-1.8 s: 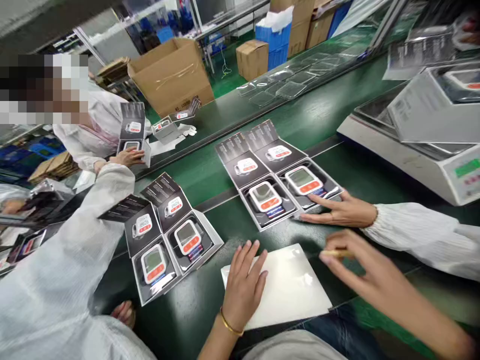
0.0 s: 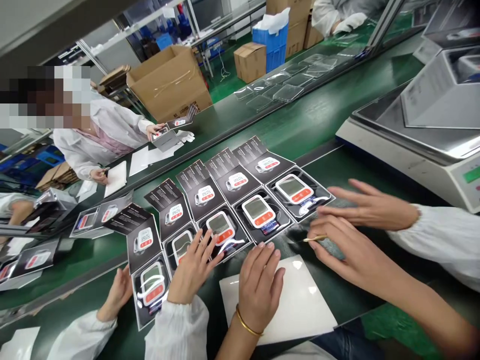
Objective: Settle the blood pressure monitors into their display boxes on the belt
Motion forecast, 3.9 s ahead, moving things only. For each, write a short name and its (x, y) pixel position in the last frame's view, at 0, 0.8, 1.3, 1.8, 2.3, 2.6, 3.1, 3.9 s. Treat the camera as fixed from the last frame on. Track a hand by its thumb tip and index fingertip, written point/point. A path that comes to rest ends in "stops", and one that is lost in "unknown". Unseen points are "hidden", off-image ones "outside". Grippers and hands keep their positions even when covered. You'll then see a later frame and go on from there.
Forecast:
small wooden stick tool: (315, 239) (295, 256) (284, 266) (300, 235) (277, 250) (314, 254) (314, 266) (324, 207)
open box with blood pressure monitor: (259, 212) (246, 220) (216, 233) stops
open box with blood pressure monitor: (294, 190) (294, 190) (294, 190) (250, 212) (249, 211) (233, 221) (211, 229) (211, 229)
left hand: (271, 272)/(276, 253) (258, 245)/(258, 225) (176, 314)/(185, 303) (275, 253)/(254, 227) (262, 233)/(257, 220) (243, 243)/(237, 230) (308, 304)/(298, 266) (317, 216)/(307, 193)
right hand: (313, 246)/(311, 244) (290, 256)/(278, 237) (278, 267)/(285, 270) (299, 238)/(294, 237) (281, 249)/(263, 239) (305, 254)/(296, 246) (306, 269)/(313, 270) (325, 210)/(320, 210)

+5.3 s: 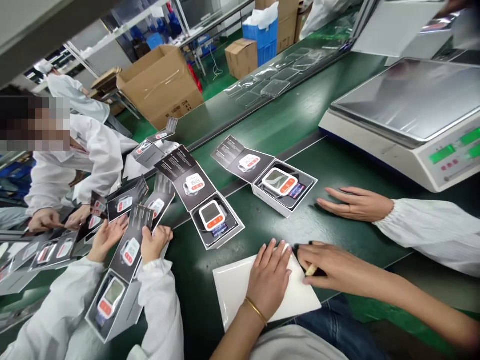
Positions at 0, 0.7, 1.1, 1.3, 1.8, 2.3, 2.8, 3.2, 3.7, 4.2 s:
small wooden stick tool: (311, 270) (333, 192) (306, 220) (317, 245) (315, 280) (348, 201) (331, 206) (322, 224) (293, 275) (266, 265)
white sticker sheet: (266, 286) (269, 288) (269, 288) (269, 288) (270, 289) (269, 291) (269, 291) (269, 291) (263, 290) (276, 293)
open box with blood pressure monitor: (279, 182) (277, 182) (249, 198) (240, 206) (214, 232) (214, 232) hidden hidden hidden hidden
open box with blood pressure monitor: hidden (453, 59) (453, 59) (453, 59) (453, 59) (453, 59) (290, 180) (250, 203) (238, 206) (238, 206)
left hand: (290, 272)/(292, 248) (300, 200)/(297, 186) (267, 219)/(267, 199) (249, 229)/(252, 209) (290, 279)/(299, 260) (319, 238)/(303, 208) (305, 202)/(307, 187) (264, 223)/(265, 204) (229, 292)/(229, 272) (256, 285)/(244, 261)
right hand: (303, 280)/(312, 275) (327, 197)/(320, 195) (302, 223)/(289, 202) (309, 250)/(301, 240) (305, 286)/(312, 284) (347, 208)/(342, 206) (330, 206)/(315, 201) (315, 226)/(305, 211) (283, 275)/(290, 275) (260, 268)/(266, 266)

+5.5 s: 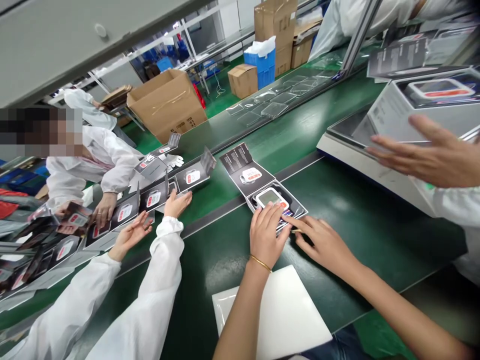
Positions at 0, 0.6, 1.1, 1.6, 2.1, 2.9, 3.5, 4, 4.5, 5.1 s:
small wooden stick tool: (297, 231) (315, 258) (310, 270) (301, 263) (296, 265) (285, 270) (257, 285) (303, 288) (339, 227) (307, 245)
open box with blood pressure monitor: (271, 201) (214, 234) (184, 256) (179, 260) stops
open box with blood pressure monitor: (443, 90) (443, 90) (443, 90) (443, 90) (280, 206) (207, 239) (196, 245) (196, 245) (196, 245) hidden
left hand: (287, 224)/(286, 209) (229, 254)/(226, 241) (211, 287)/(208, 270) (291, 308)/(286, 276) (311, 241)/(294, 213) (224, 258)/(225, 241) (243, 322)/(236, 292) (221, 237)/(217, 220) (289, 235)/(296, 217) (289, 230)/(292, 219)
right hand: (299, 233)/(283, 217) (308, 258)/(299, 236) (301, 272)/(305, 271) (293, 268)/(301, 267) unknown

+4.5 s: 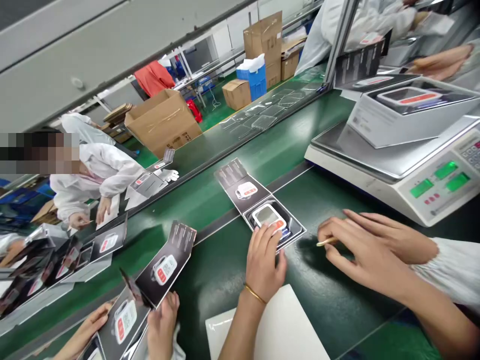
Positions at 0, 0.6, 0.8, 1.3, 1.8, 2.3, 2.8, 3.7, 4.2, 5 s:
small wooden stick tool: (326, 242) (298, 261) (302, 268) (257, 318) (335, 264) (319, 228) (284, 267) (258, 343) (341, 256) (298, 283)
white sticker sheet: (270, 332) (270, 332) (270, 332) (261, 347) (271, 343) (271, 343) (271, 343) (262, 349) (273, 340) (273, 340)
open box with blood pressure monitor: (269, 218) (268, 221) (247, 234) (174, 280) (174, 280) (174, 280) (174, 280) hidden hidden hidden
open box with blood pressure monitor: (409, 97) (409, 97) (409, 97) (409, 97) (409, 97) (278, 220) (243, 238) (154, 298) (154, 298) hidden
open box with blood pressure monitor: hidden hidden hidden hidden hidden (410, 108) (410, 108) (410, 108) (275, 223) (233, 239)
left hand: (280, 251)/(285, 232) (280, 246)/(281, 234) (261, 257)/(262, 240) outside/(230, 323) (265, 279)/(251, 257) (303, 247)/(304, 224) (260, 261)/(257, 241) (114, 306)/(126, 280) (296, 257)/(291, 232) (248, 260)/(249, 244)
right hand: (325, 244)/(324, 247) (303, 260)/(284, 250) (300, 268)/(285, 242) (255, 313)/(257, 320) (319, 268)/(323, 270) (321, 232)/(320, 234) (287, 267)/(266, 247) (247, 357)/(255, 346) (321, 264)/(333, 264) (284, 286)/(279, 253)

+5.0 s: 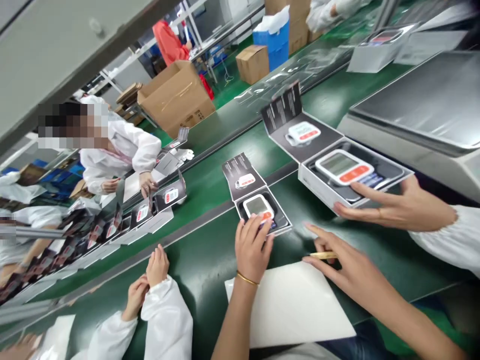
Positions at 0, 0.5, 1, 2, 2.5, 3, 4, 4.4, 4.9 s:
small wooden stick tool: (323, 255) (263, 273) (357, 250) (312, 264) (267, 300) (353, 268) (345, 229) (315, 258) (258, 285)
open box with blood pressure monitor: (258, 209) (213, 230) (213, 230) hidden hidden hidden hidden hidden hidden
open box with blood pressure monitor: (343, 166) (343, 166) (343, 166) (235, 222) (218, 232) (218, 232) hidden hidden hidden
open box with blood pressure monitor: hidden hidden hidden hidden hidden (316, 165) (296, 194) (237, 217) (199, 245)
left hand: (268, 232)/(270, 218) (262, 322)/(244, 279) unknown
right hand: (307, 256)/(303, 227) (261, 272)/(263, 275) (334, 261)/(345, 259) (296, 269)/(291, 248) (268, 302)/(266, 301) (329, 266)/(346, 274) (326, 227)/(324, 223) (302, 260)/(296, 238) (258, 281)/(260, 287)

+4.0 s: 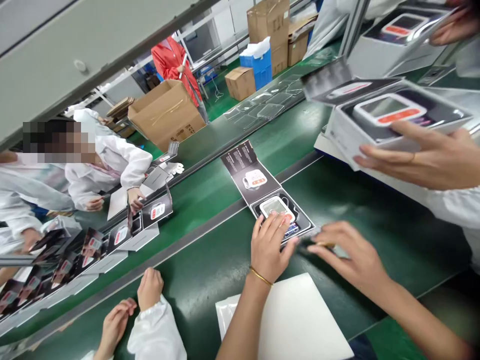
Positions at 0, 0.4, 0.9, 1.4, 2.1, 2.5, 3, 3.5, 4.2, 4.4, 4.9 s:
small wooden stick tool: (325, 245) (301, 276) (248, 307) (329, 251) (287, 272) (259, 323) (295, 314) (355, 233) (276, 288) (267, 291) (271, 355)
white sticker sheet: (285, 322) (285, 322) (287, 329) (288, 327) (288, 327) (288, 327) (283, 333) (287, 326) (287, 326) (287, 326) (287, 330)
open box with blood pressure monitor: (277, 212) (221, 238) (179, 272) (179, 272) (179, 272) hidden hidden hidden hidden hidden hidden
open box with blood pressure monitor: (386, 110) (386, 110) (386, 110) (386, 110) (250, 233) (177, 273) (171, 281) (171, 281) hidden hidden hidden
open box with blood pressure monitor: hidden hidden hidden (290, 199) (290, 199) (290, 199) (290, 199) (288, 200) (241, 231) (223, 238) (212, 247)
left hand: (293, 238)/(292, 222) (243, 252)/(242, 236) (238, 308)/(242, 296) unknown
right hand: (309, 243)/(306, 239) (288, 279)/(283, 255) (248, 303)/(250, 310) (307, 262)/(318, 260) (282, 275)/(271, 252) (253, 317)/(261, 319) (278, 315)/(292, 315) (332, 231)/(344, 230) (257, 277)/(254, 263) (254, 301)/(253, 278) (268, 355)/(267, 351)

